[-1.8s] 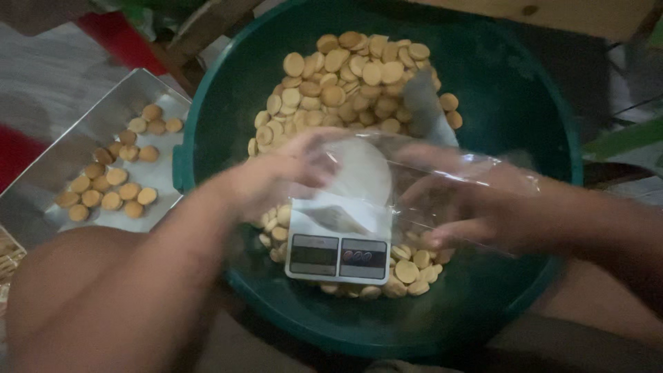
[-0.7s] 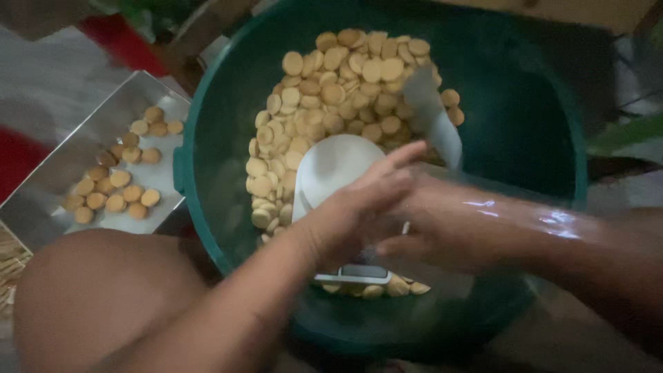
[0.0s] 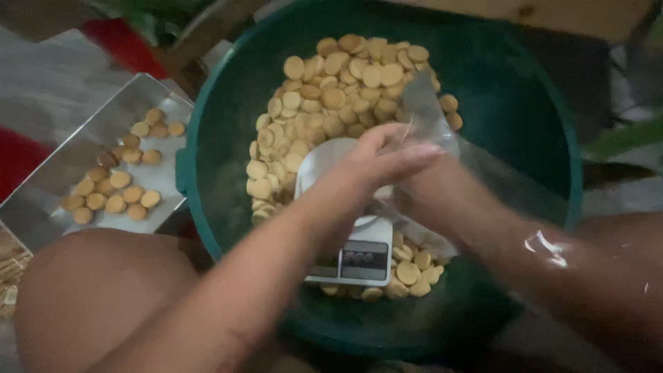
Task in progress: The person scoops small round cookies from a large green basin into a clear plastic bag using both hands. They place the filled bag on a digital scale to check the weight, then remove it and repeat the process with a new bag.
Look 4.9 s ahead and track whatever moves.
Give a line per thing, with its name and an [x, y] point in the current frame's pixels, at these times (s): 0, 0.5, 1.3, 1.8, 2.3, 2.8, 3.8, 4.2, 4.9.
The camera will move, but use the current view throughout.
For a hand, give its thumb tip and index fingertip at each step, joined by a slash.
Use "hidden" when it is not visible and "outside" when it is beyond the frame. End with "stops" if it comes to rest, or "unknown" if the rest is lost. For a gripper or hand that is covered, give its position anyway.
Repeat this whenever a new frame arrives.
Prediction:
clear plastic bag with label: [482, 207] [465, 230] [399, 130] [426, 166] [397, 140] [444, 237] [464, 223] [467, 213] [481, 212]
left hand: [422, 150]/[416, 133] [394, 179]/[399, 150] [283, 104]/[322, 102] [301, 123]/[340, 125] [284, 126]/[317, 127] [380, 159]/[404, 157] [412, 135]/[432, 142] [396, 134]/[414, 142] [388, 154]/[409, 138]
right hand: [359, 182]/[361, 172] [376, 226]/[374, 192] [492, 136]/[509, 71] [490, 135]/[523, 139] [498, 149]/[511, 154] [370, 245]/[365, 208] [380, 210]/[376, 190] [387, 231]/[370, 195] [394, 196]/[383, 185]

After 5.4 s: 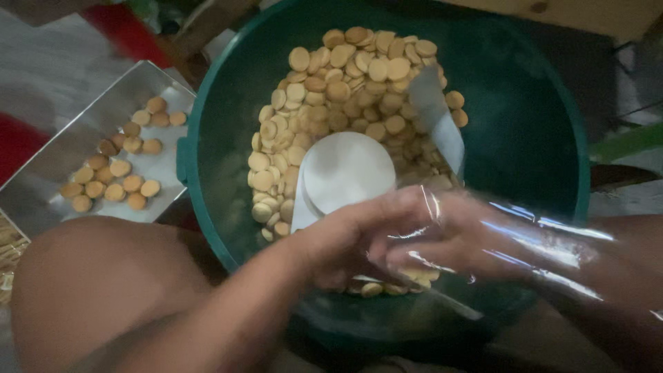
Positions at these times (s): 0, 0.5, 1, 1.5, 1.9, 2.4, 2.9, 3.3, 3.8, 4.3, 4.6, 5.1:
clear plastic bag with label: [502, 254] [476, 224] [510, 244] [496, 222] [484, 244] [465, 275] [478, 268] [490, 271] [489, 268] [486, 274] [511, 256] [503, 268]
white digital kitchen scale: [345, 203] [345, 203] [346, 206] [321, 165] [305, 175] [309, 167] [302, 170] [291, 153] [302, 145] [298, 150] stops
left hand: [402, 191]/[427, 190] [400, 194]/[416, 178] [326, 213]/[316, 205] [275, 160]/[284, 152] [279, 165]/[242, 139] [351, 221]/[355, 191] [355, 242]/[365, 222] [345, 225]/[353, 213] [355, 208]/[371, 196] [342, 230]/[360, 207] [517, 286]/[523, 239] [483, 290]/[504, 275]
right hand: [385, 247]/[380, 239] [393, 226]/[371, 207] [409, 224]/[408, 223] [435, 196]/[424, 201] [408, 236]/[414, 221] [406, 299]/[401, 282] [403, 281]/[403, 273] [410, 269]/[411, 263] [409, 268]/[412, 262] [415, 276]/[409, 264] [411, 274]/[408, 263] [410, 276]/[410, 277]

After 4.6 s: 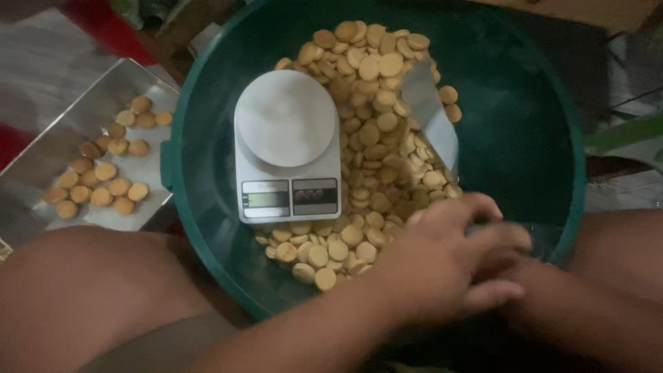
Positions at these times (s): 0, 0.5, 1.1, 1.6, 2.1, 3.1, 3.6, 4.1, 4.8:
clear plastic bag with label: [508, 254] [499, 266] [465, 268] [462, 268] [461, 268] [459, 262] [456, 259] [456, 254] [456, 252]
left hand: [514, 288]/[519, 238] [479, 291]/[500, 276] [418, 234]/[404, 209] [318, 245]/[308, 190] [312, 240]/[293, 191] [306, 259]/[292, 190] [298, 233]/[295, 188] [298, 226]/[298, 187] [320, 263]/[307, 202]
right hand: [406, 273]/[403, 261] [405, 275]/[405, 275] [416, 294]/[400, 278] [409, 292]/[394, 266] [413, 292]/[400, 269] [403, 278]/[398, 241] [397, 271]/[394, 224] [397, 269]/[395, 213] [401, 269]/[395, 218]

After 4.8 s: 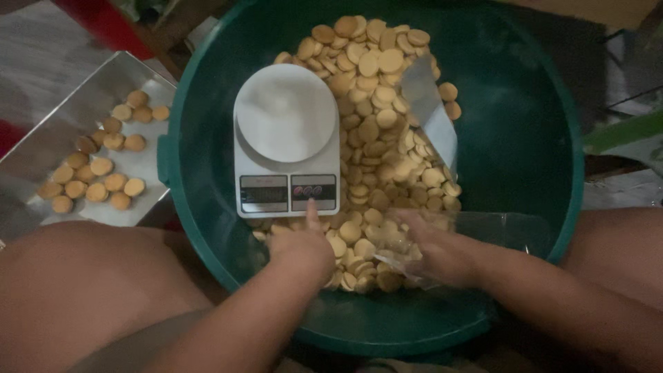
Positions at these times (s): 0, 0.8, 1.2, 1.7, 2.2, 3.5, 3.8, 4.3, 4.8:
clear plastic bag with label: [456, 252] [451, 259] [423, 237] [430, 246] [432, 248] [410, 202] [409, 185] [398, 188] [414, 170]
white digital kitchen scale: [287, 142] [287, 142] [287, 142] [295, 143] [319, 171] [300, 176] stops
left hand: [319, 261]/[307, 200] [430, 257]/[437, 230] [413, 222]/[425, 187] [274, 152]/[234, 153] [286, 149]/[290, 165] [400, 193]/[420, 184] [363, 179]/[394, 157] [364, 182]/[377, 149] [377, 185]/[388, 130]
right hand: [401, 268]/[395, 217] [398, 267]/[399, 242] [419, 300]/[394, 264] [426, 276]/[419, 263] [429, 282]/[423, 270] [461, 223]/[456, 218] [444, 202]/[441, 189] [452, 279]/[448, 259] [379, 268]/[366, 208]

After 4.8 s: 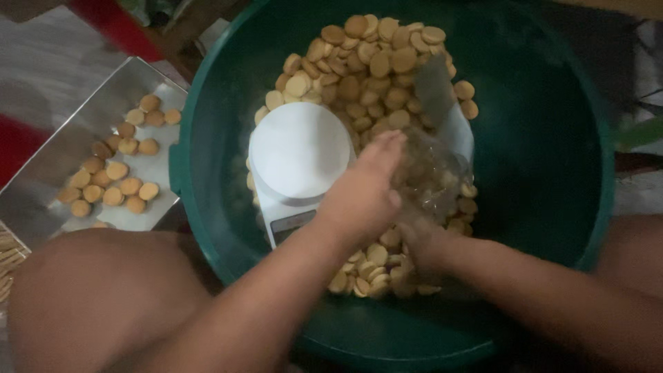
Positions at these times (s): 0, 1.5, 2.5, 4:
clear plastic bag with label: [427, 178] [423, 200] [435, 206] [397, 152]
handful of small round cookies: hidden hidden [508, 164] [393, 188]
left hand: [388, 193]/[400, 137] [378, 219]/[400, 175] [431, 191]/[443, 177] [362, 132]/[382, 93]
right hand: [390, 278]/[376, 215] [429, 300]/[405, 260] [489, 158]/[460, 146] [407, 289]/[375, 234]

